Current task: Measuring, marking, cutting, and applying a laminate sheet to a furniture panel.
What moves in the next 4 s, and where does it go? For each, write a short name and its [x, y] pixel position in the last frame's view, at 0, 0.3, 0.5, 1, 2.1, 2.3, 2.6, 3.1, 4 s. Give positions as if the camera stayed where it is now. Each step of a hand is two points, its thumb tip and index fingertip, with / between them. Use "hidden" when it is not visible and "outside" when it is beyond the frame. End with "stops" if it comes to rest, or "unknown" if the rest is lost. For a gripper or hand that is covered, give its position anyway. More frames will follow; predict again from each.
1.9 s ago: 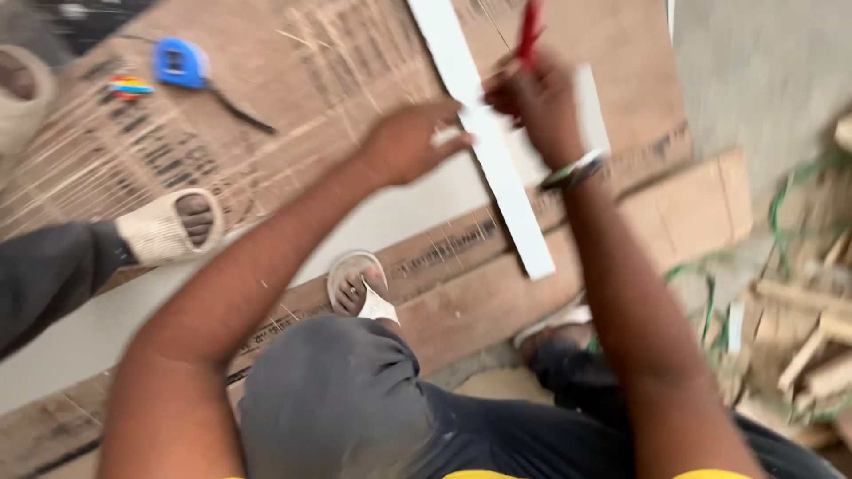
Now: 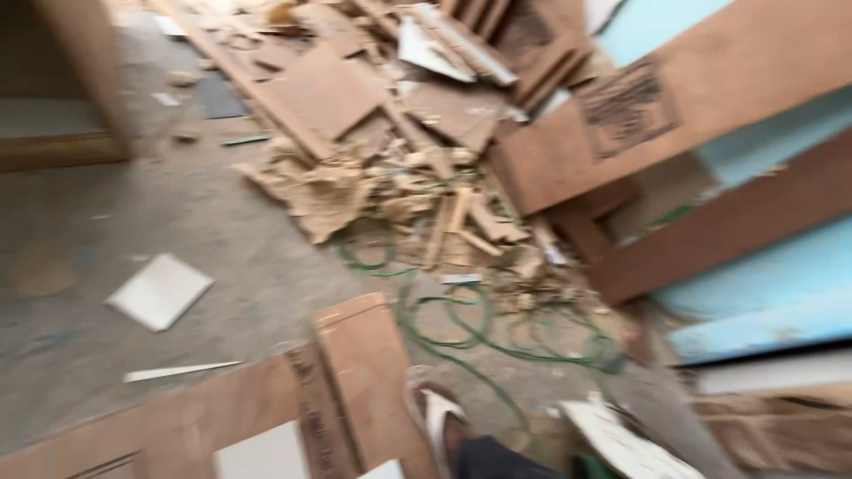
narrow white straightedge strip: [382, 471] [382, 471] [382, 471] [382, 471] outside outside outside outside outside
right hand: [547, 427]/[554, 413] [565, 394]/[566, 379] [519, 331]/[516, 318] [277, 182]/[266, 176] outside/[346, 471] outside/[340, 467] outside/[339, 472] outside/[340, 466] outside/[344, 472]

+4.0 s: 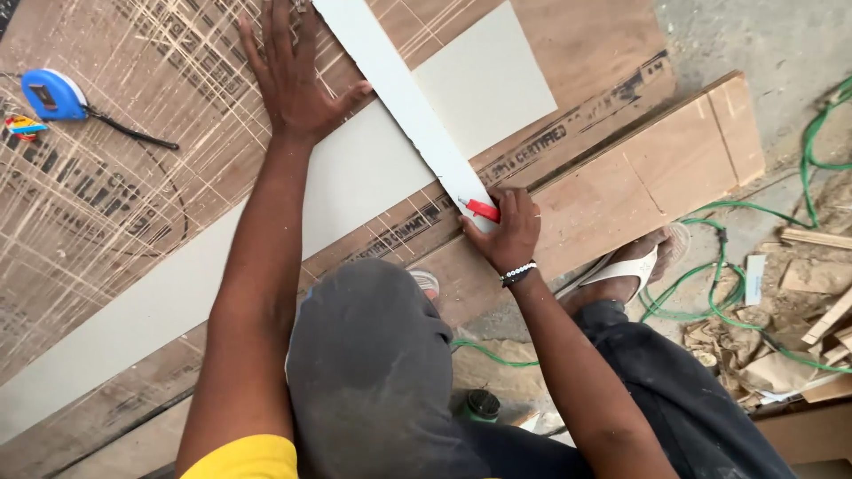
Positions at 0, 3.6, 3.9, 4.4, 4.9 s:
red utility knife: [483, 210] [550, 100] [499, 93] [477, 155] [479, 150]
narrow white straightedge strip: [386, 73] hidden [416, 108] stops
right hand: [464, 219]/[490, 193] [526, 117]/[532, 103] [478, 117]/[487, 118] [463, 168]/[481, 162] [469, 164]/[478, 156]

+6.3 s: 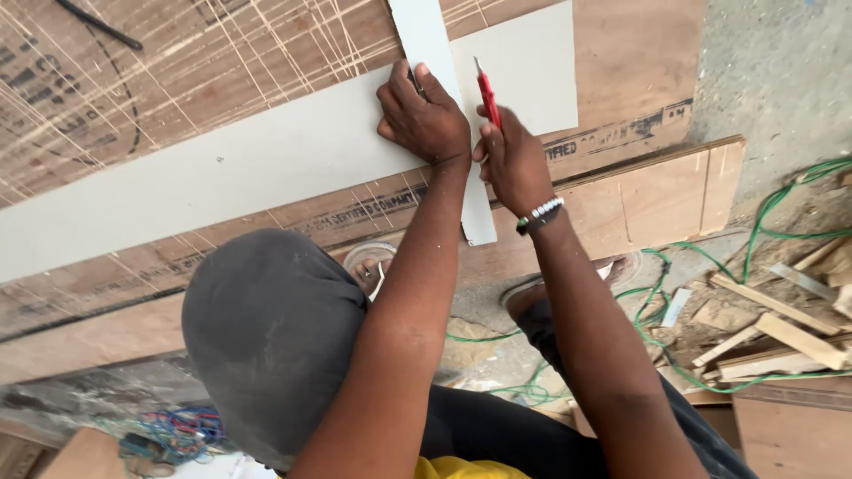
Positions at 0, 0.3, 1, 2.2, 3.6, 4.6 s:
red utility knife: [487, 98] [472, 83] [470, 78] [505, 114] [493, 161] [469, 72]
right hand: [486, 123]/[479, 117] [480, 107]/[483, 113] [473, 102]/[479, 106] [506, 148]/[506, 143] [500, 197]/[514, 174] [473, 105]/[483, 96]

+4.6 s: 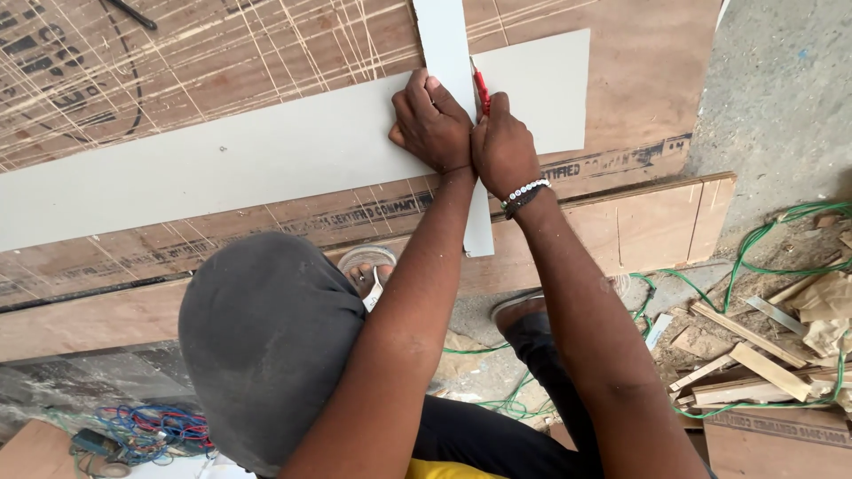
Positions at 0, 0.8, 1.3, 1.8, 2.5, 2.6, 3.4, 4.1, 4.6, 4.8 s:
red utility knife: [481, 89] [478, 90] [494, 185] [483, 91] [494, 172] [500, 204] [506, 141] [669, 101] [563, 80] [488, 103]
square white laminate offcut: hidden hidden hidden hidden hidden hidden [491, 101] [535, 103] stops
right hand: [483, 121]/[493, 114] [481, 126]/[493, 116] [499, 214]/[510, 204] [485, 121]/[494, 111] [498, 198]/[508, 189] [514, 216]/[521, 207] [506, 152]/[517, 156] [627, 107]/[653, 87] [550, 91]/[536, 89] [491, 123]/[490, 118]

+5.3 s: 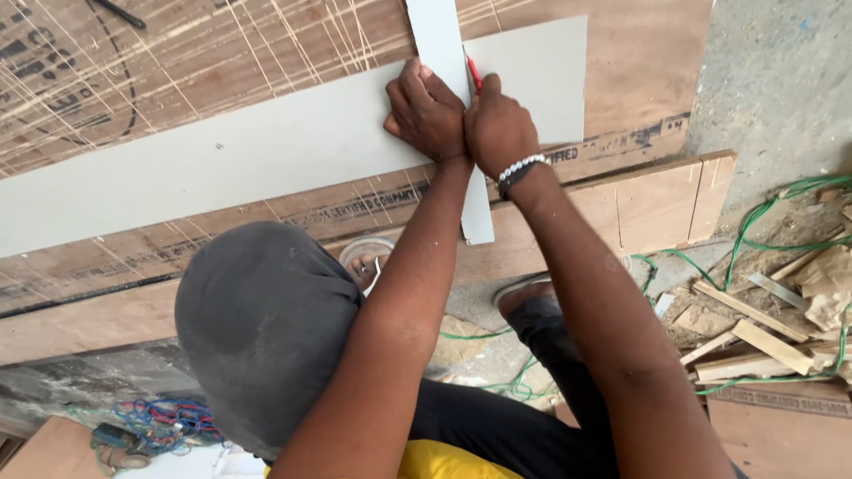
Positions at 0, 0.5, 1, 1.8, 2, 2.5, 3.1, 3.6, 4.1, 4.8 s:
red utility knife: [474, 75] [494, 174] [479, 80] [495, 171] [502, 151] [477, 74] [503, 168] [477, 73] [496, 168] [475, 74]
right hand: [474, 100]/[488, 95] [497, 191]/[506, 188] [482, 106]/[488, 103] [497, 195]/[508, 188] [504, 173]/[498, 163] [483, 101]/[491, 97] [508, 177]/[517, 172] [481, 98]/[491, 96] [500, 193]/[512, 189] [480, 97]/[488, 91]

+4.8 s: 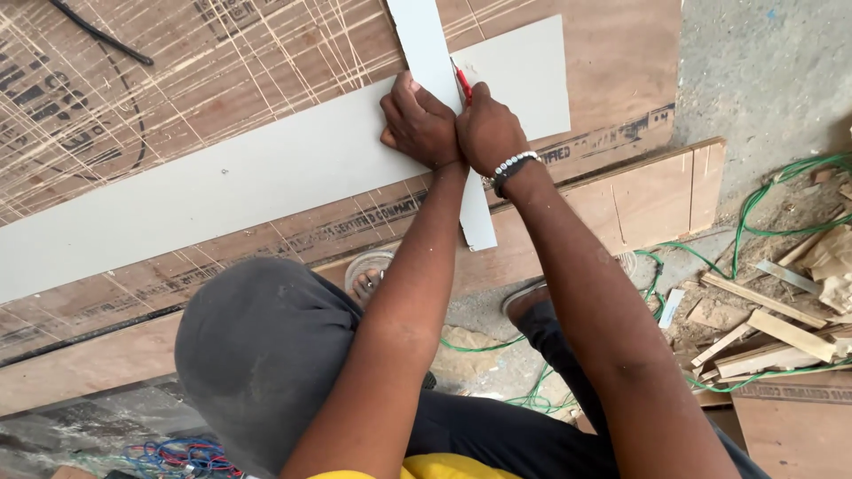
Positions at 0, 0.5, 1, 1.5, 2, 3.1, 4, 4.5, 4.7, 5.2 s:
red utility knife: [463, 84] [494, 184] [463, 75] [465, 80] [555, 111] hidden [573, 106] [544, 86] [523, 87] outside
narrow white straightedge strip: [433, 72] [436, 77] [433, 73] [434, 72] [432, 74] [431, 72] [427, 69] [414, 63] [413, 69] [421, 64]
square white laminate offcut: [513, 84] [513, 84] [513, 84] [513, 84] [513, 84] [513, 86] [513, 72] [491, 55] [484, 53] outside
left hand: [414, 81]/[409, 70] [416, 81]/[410, 67] [413, 79]/[407, 69] [414, 79]/[408, 68] [413, 83]/[406, 69] [412, 82]/[410, 71] [412, 95]/[406, 85] [403, 96]/[397, 85] [398, 96]/[391, 87] [432, 77]/[399, 79]
right hand: [470, 104]/[478, 98] [498, 189]/[509, 189] [469, 97]/[477, 96] [473, 109]/[481, 106] [546, 128]/[553, 122] [539, 57]/[545, 81] [541, 28]/[529, 56] [524, 15]/[516, 35] [514, 22]/[513, 38] outside

